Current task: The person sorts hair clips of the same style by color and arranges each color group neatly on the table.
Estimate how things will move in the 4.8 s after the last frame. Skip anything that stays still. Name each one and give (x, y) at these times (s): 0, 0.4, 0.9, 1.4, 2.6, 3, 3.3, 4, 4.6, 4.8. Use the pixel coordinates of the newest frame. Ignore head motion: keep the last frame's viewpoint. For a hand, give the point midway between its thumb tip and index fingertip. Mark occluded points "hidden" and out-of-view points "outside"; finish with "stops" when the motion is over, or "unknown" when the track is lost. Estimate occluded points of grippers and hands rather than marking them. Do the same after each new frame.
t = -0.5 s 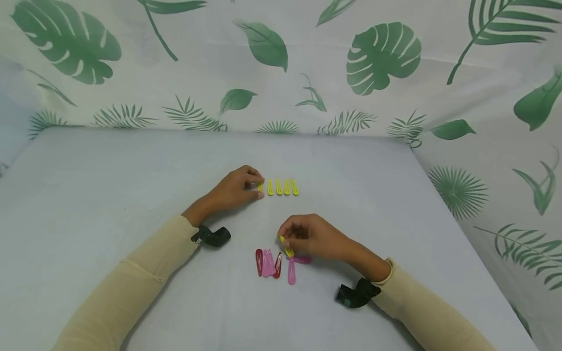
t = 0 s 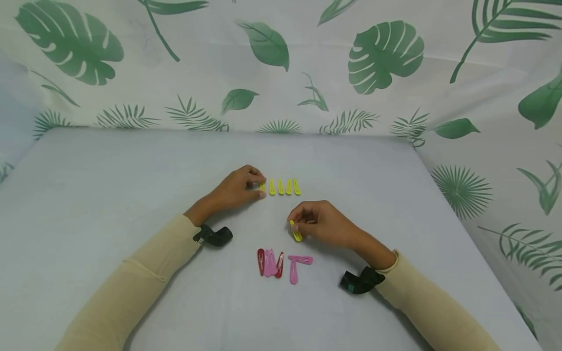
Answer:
yellow hair clip: (296, 231) (301, 218) (308, 199) (305, 188) stops
left hand: (275, 186) (275, 186) (275, 186) (275, 186) (274, 181) (276, 182) (273, 181) (272, 218) (280, 252) (283, 256)
right hand: (301, 226) (309, 213) (316, 193) (314, 183) (314, 178) (316, 179) (321, 188) (309, 234) (306, 256) (306, 254)

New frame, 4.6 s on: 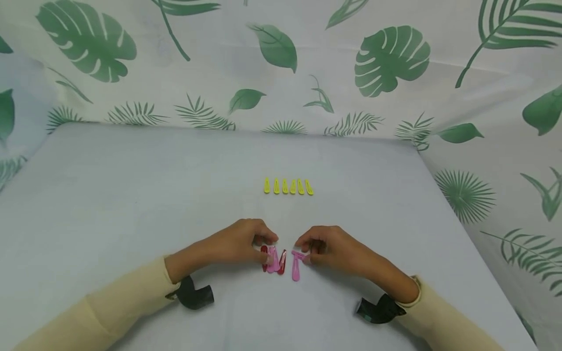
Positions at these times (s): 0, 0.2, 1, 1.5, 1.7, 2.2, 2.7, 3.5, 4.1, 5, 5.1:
pink hair clip: (270, 259) (271, 257) (270, 248) (270, 241) (269, 238) (267, 226) (263, 213) stops
pink hair clip: (303, 256) (303, 256) (301, 250) (302, 244) (300, 241) (294, 232) (285, 221) (281, 211) stops
left hand: (283, 249) (286, 254) (285, 246) (285, 232) (283, 228) (279, 217) (275, 205) (277, 203) (277, 206) (280, 211) (280, 211)
right hand: (309, 254) (309, 253) (310, 249) (310, 243) (307, 239) (300, 226) (293, 216) (289, 205) (288, 204) (295, 201) (297, 201)

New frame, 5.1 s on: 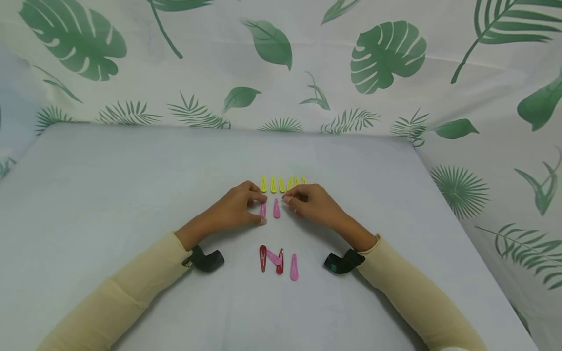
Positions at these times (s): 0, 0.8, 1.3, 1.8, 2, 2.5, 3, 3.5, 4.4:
pink hair clip: (274, 257) (274, 257) (274, 257) (274, 257) (272, 256) (274, 251) (280, 237) (286, 228) (288, 209)
right hand: (294, 200) (297, 216) (292, 237) (279, 251) (278, 253) (281, 249) (286, 236) (293, 222) (295, 203)

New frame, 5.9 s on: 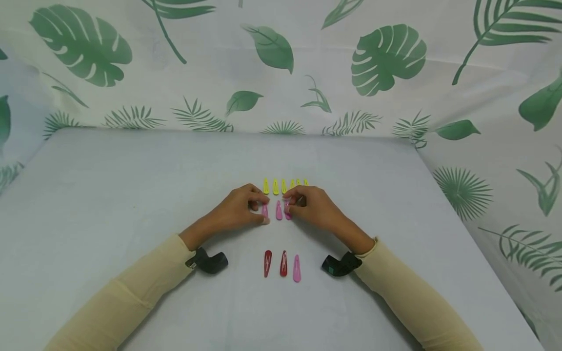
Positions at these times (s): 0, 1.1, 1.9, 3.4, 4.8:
pink hair clip: (297, 269) (297, 269) (297, 269) (304, 255) (306, 220)
right hand: (294, 204) (306, 232) (306, 259) (307, 248) (312, 216)

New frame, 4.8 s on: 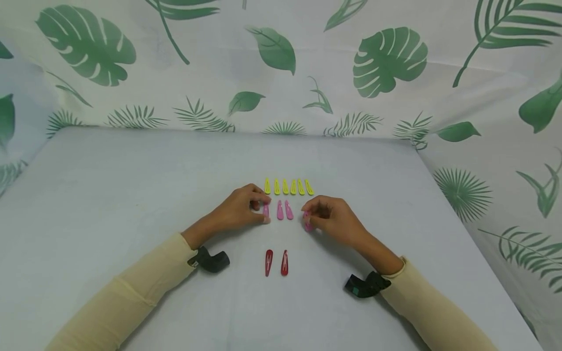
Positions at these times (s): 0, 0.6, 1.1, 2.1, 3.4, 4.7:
pink hair clip: (307, 220) (300, 211) stops
red hair clip: (269, 262) (269, 262) (269, 262) (269, 262) (268, 262) (267, 235)
left hand: (280, 210) (280, 211) (280, 210) (281, 209) (283, 255) (280, 238)
right hand: (313, 216) (307, 206) (304, 204) (306, 201) (305, 224) (293, 258)

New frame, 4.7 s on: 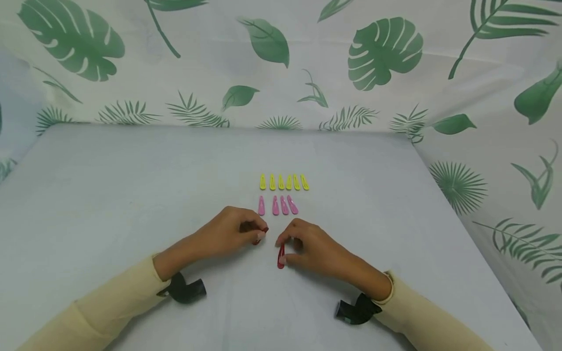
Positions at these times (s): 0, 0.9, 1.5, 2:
red hair clip: (281, 256) (284, 239) (284, 235) (278, 234)
right hand: (288, 254) (289, 233) (288, 230) (285, 228)

